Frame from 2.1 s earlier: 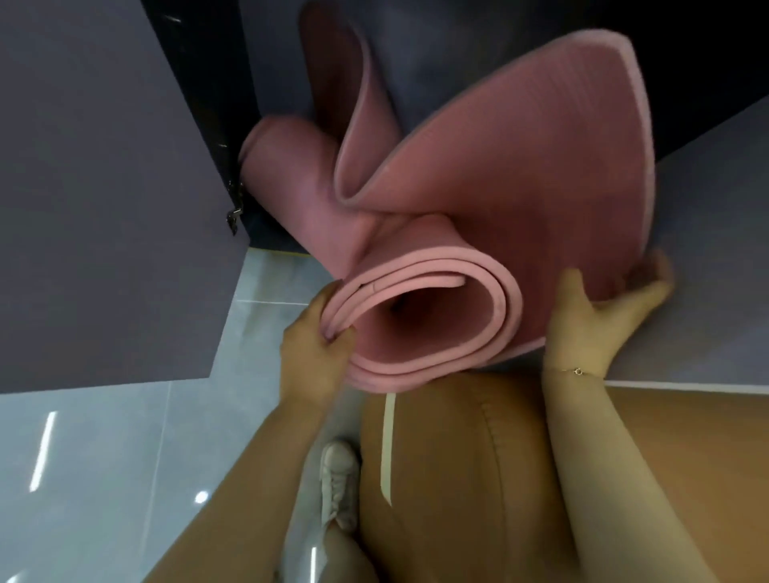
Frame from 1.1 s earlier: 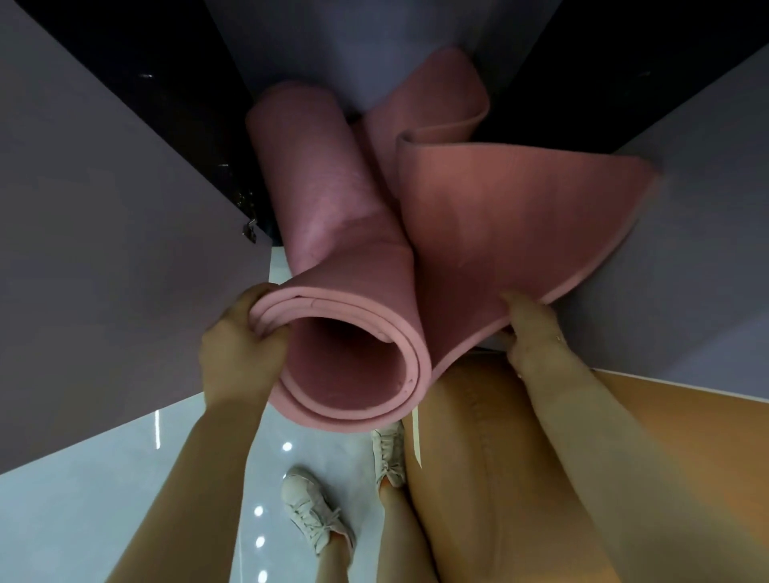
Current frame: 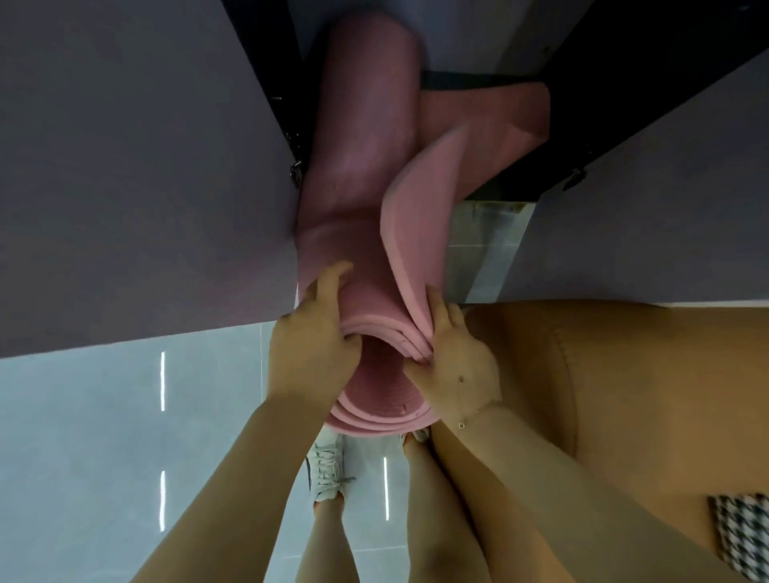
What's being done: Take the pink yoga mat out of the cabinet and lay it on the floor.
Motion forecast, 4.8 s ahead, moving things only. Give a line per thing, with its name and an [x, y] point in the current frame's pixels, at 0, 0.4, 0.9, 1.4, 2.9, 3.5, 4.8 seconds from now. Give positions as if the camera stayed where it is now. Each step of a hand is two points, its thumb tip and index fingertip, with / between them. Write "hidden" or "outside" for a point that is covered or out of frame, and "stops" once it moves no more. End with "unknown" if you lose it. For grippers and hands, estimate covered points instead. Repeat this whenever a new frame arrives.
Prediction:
pink yoga mat: [379, 222] [378, 277] [377, 385] [350, 538] outside outside outside
left hand: [346, 331]/[349, 256] [330, 464]/[302, 378] outside outside outside outside unknown
right hand: [403, 357]/[427, 281] [406, 464]/[402, 388] outside/[429, 572] outside outside outside unknown

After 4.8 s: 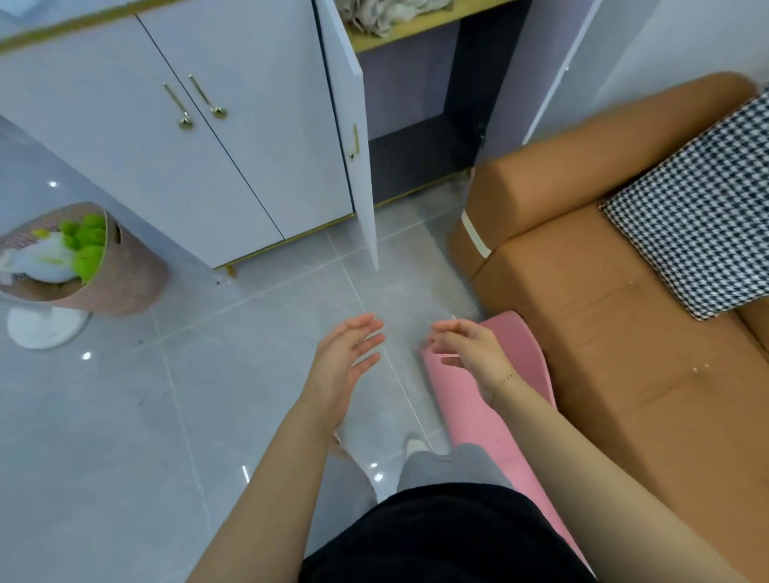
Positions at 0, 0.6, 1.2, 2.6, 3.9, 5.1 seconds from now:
pink yoga mat: [493, 421] [493, 421] [493, 421] [493, 421] [493, 421] [492, 439]
white cabinet door with gold handle: [348, 132] [326, 39] outside outside hidden hidden
white cabinet door with gold handle: [541, 72] [541, 72] [541, 72] [509, 29] hidden hidden
left hand: [367, 331]/[377, 317] [330, 72]/[338, 83] [387, 6]/[412, 12] [390, 16]/[416, 15] [521, 318]/[519, 329] [455, 391]/[469, 391]
right hand: [437, 336]/[433, 328] [401, 174]/[395, 169] [492, 76]/[484, 71] outside [485, 356]/[491, 350] [442, 394]/[425, 417]

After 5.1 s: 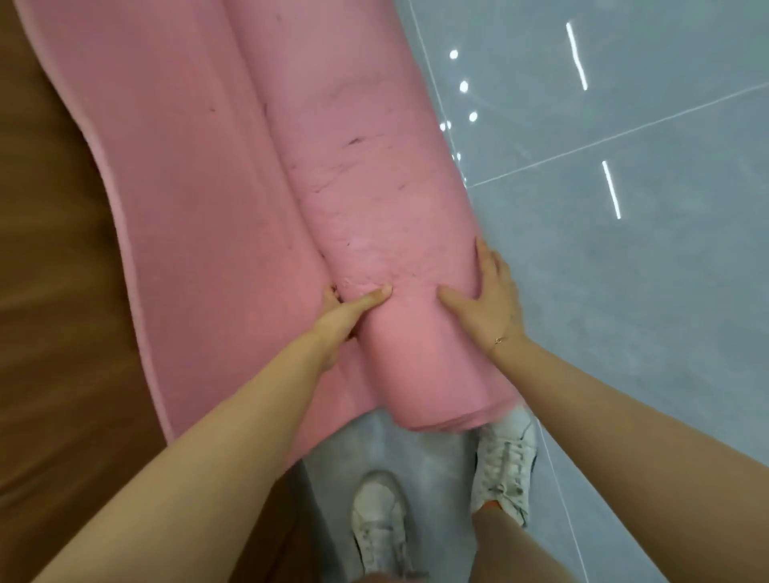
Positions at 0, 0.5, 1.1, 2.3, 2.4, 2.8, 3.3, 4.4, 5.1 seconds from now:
pink yoga mat: [324, 168] [333, 150] [435, 161] [484, 136] [502, 128] [559, 124] [562, 131] [585, 124] [593, 114]
left hand: [390, 288]/[353, 280] [425, 277]/[402, 257] [484, 270]/[470, 259] [409, 229]/[411, 207] [438, 207]/[442, 180] [564, 139]/[572, 108] [559, 141]/[566, 108] [560, 133]/[565, 106] [559, 132]/[564, 105]
right hand: [431, 286]/[480, 235] [475, 269]/[514, 175] [558, 284]/[606, 215] [581, 244]/[622, 168] [605, 220]/[668, 122] [695, 153]/outside [587, 182]/[698, 111] outside outside

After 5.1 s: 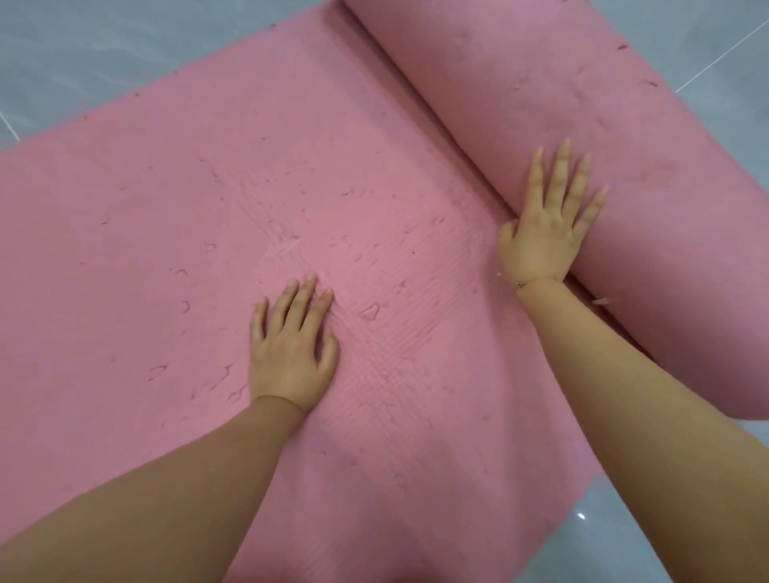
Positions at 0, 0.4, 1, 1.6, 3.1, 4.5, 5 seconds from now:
pink yoga mat: [384, 258] [384, 265] [448, 238] [465, 219] [491, 152] [558, 115] [557, 117]
left hand: [325, 330]/[323, 292] [324, 330]/[323, 295] [464, 156]/[468, 128] [467, 147]/[467, 117] [464, 149]/[458, 125] [554, 56]/[552, 37] [553, 58]/[549, 39]
right hand: [526, 229]/[547, 153] [470, 267]/[481, 231] [474, 267]/[494, 236] [476, 249]/[504, 211] [566, 145]/[588, 128] [631, 71]/[676, 26] [624, 69]/[640, 50]

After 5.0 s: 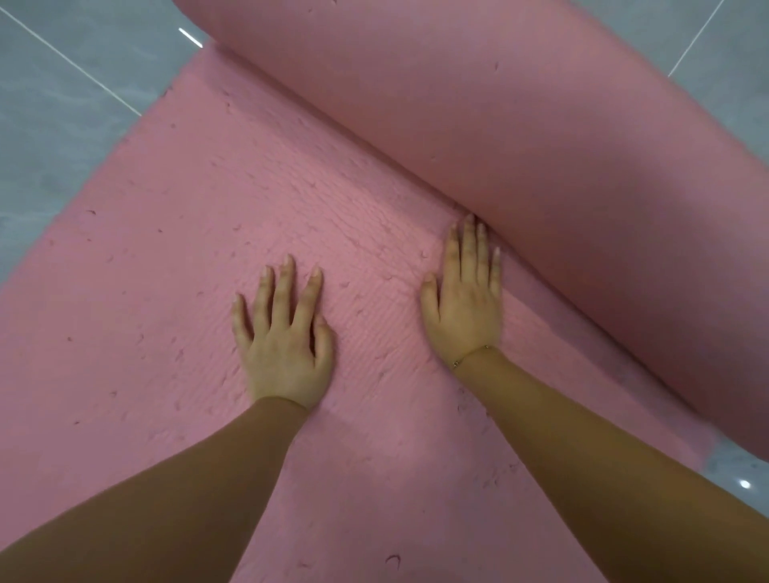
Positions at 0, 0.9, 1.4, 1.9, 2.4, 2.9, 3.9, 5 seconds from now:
pink yoga mat: [354, 373] [343, 383] [317, 378] [303, 380] [351, 309] [393, 259] [468, 195] [468, 195]
left hand: [316, 318]/[310, 271] [349, 284]/[341, 239] [357, 278]/[348, 232] [376, 289]/[365, 251] [565, 295]/[539, 258] [592, 226]/[578, 181] outside outside
right hand: [435, 277]/[459, 228] [434, 287]/[449, 233] [434, 286]/[448, 232] [446, 291]/[448, 233] [687, 189]/[680, 114] [668, 149]/[675, 106] [680, 23]/outside outside

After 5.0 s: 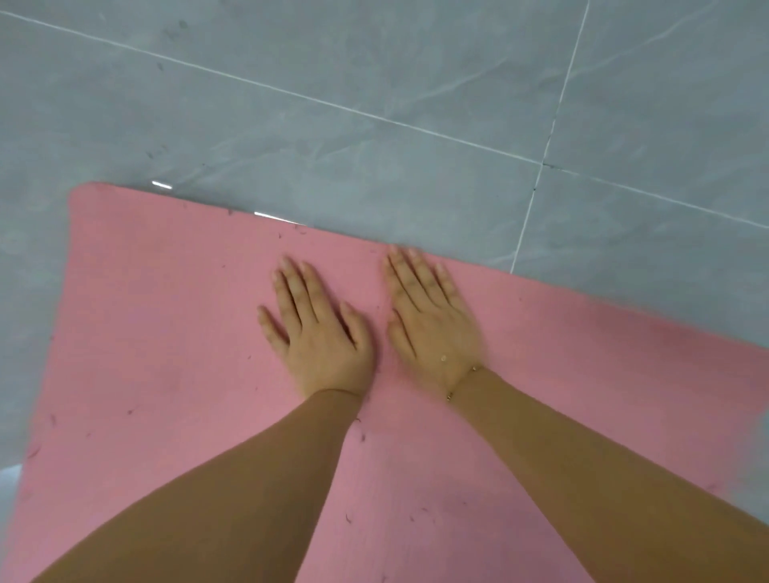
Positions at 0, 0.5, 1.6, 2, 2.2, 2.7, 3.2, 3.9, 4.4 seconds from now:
left hand: [343, 309]/[296, 267] [343, 311]/[297, 267] [251, 243]/[196, 220] [185, 186]/[123, 164] [176, 192]/[115, 164] [254, 384]/[189, 369] [328, 490]/[207, 519] outside outside
right hand: [399, 311]/[395, 261] [652, 374]/[692, 342] [394, 303]/[387, 248] [394, 299]/[386, 245] [395, 303]/[384, 247] [393, 307]/[377, 250] [384, 307]/[371, 248] [407, 485]/[367, 439] outside/[365, 581]

